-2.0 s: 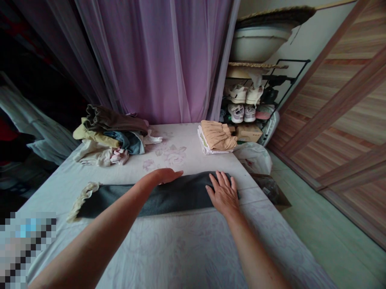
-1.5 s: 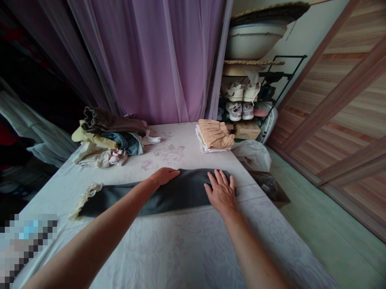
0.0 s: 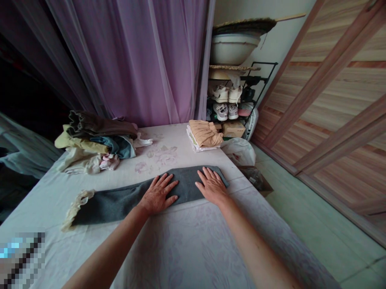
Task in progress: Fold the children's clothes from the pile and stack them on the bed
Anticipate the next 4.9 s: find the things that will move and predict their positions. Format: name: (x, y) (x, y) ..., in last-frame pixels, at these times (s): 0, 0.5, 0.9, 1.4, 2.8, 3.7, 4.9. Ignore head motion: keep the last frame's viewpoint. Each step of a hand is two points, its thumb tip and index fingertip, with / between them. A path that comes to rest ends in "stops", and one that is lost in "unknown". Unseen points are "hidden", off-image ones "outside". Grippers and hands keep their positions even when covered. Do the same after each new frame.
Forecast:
left hand: (176, 197)/(178, 182) (153, 197)/(156, 186) (109, 198)/(109, 196) (105, 194)/(106, 193) (101, 203)/(100, 190) (82, 200)/(85, 195) unknown
right hand: (195, 183)/(196, 172) (201, 181)/(200, 174) (202, 182)/(200, 175) (202, 182)/(200, 175) (203, 181)/(202, 176) (203, 182)/(202, 176) (198, 185)/(196, 178)

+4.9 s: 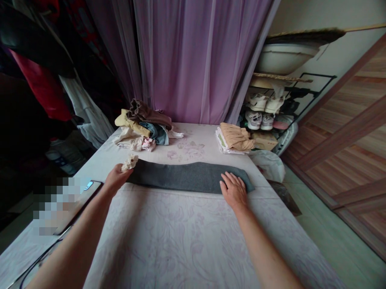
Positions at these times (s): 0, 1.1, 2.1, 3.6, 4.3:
dark grey children's pants with cream lace cuffs: hidden (183, 177) (183, 177) (183, 177) (175, 179)
right hand: (222, 182)/(220, 175) (205, 166)/(205, 163) (214, 182)/(215, 173) (207, 175)/(204, 165) (178, 174)/(177, 174)

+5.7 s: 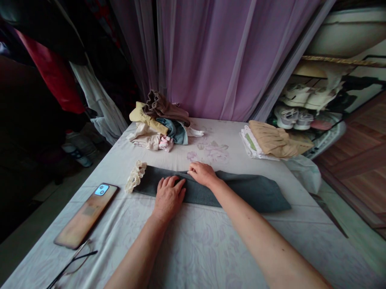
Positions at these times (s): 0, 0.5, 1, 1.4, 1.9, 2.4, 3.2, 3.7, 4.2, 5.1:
left hand: (183, 188)/(185, 181) (162, 180)/(161, 183) (153, 181)/(149, 178) (148, 182)/(141, 174) (152, 181)/(146, 173) (169, 185)/(167, 171) (169, 183)/(166, 169) (207, 184)/(208, 173) (219, 188)/(216, 174) (186, 188)/(184, 173)
right hand: (189, 172)/(189, 172) (169, 173)/(168, 174) (159, 173)/(160, 172) (153, 167)/(156, 167) (163, 167)/(168, 169) (185, 174)/(184, 163) (211, 187)/(211, 173) (231, 198)/(227, 186) (237, 186)/(235, 175) (241, 189)/(244, 177)

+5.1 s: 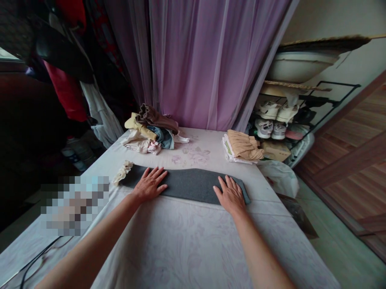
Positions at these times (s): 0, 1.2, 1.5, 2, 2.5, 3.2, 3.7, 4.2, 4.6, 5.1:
left hand: (167, 185)/(167, 172) (150, 181)/(150, 170) (150, 181)/(149, 170) (148, 180)/(148, 172) (126, 172)/(120, 166) (127, 173)/(114, 165) (129, 174)/(121, 166) (130, 174)/(121, 168) (130, 175)/(118, 166) (130, 167)/(120, 158)
right hand: (215, 187)/(220, 177) (191, 186)/(194, 178) (192, 187)/(194, 179) stops

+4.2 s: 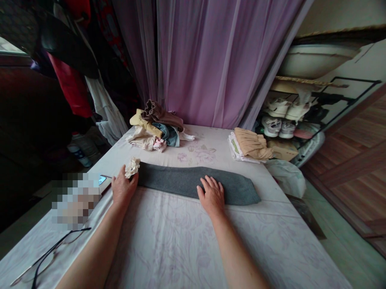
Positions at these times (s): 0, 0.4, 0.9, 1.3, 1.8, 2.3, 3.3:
left hand: (137, 171)/(127, 165) (137, 172)/(125, 163) (137, 164)/(127, 155) (136, 165)/(141, 163) (134, 165)/(136, 159) (147, 160)/(146, 153) (218, 190)/(223, 173)
right hand: (200, 186)/(200, 179) (200, 186)/(200, 179) (200, 187)/(199, 180) (200, 187)/(199, 181) (201, 188)/(199, 181) (202, 187)/(199, 181) (229, 173)/(224, 170)

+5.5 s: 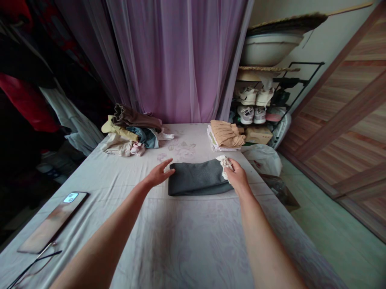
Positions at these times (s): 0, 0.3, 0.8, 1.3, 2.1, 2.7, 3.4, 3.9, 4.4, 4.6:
dark grey children's pants with cream lace cuffs: (198, 178) (197, 178) (195, 181) (195, 182) (184, 171) (161, 185) (161, 185) (165, 183) (180, 182) (172, 181)
left hand: (173, 170)/(173, 161) (179, 170)/(177, 168) (179, 173)/(178, 174) (169, 181)/(175, 180) (177, 172)/(171, 145) (119, 175)/(118, 171) (102, 183)/(107, 173) (113, 162)/(120, 153) (178, 157)/(180, 152) (194, 164)/(192, 157)
right hand: (225, 168)/(225, 158) (225, 168)/(226, 160) (220, 169)/(223, 161) (227, 181)/(233, 172) (193, 143)/(194, 137) (166, 172)/(165, 177) (154, 189)/(157, 177) (159, 187)/(158, 176) (188, 151)/(182, 147) (190, 159)/(195, 146)

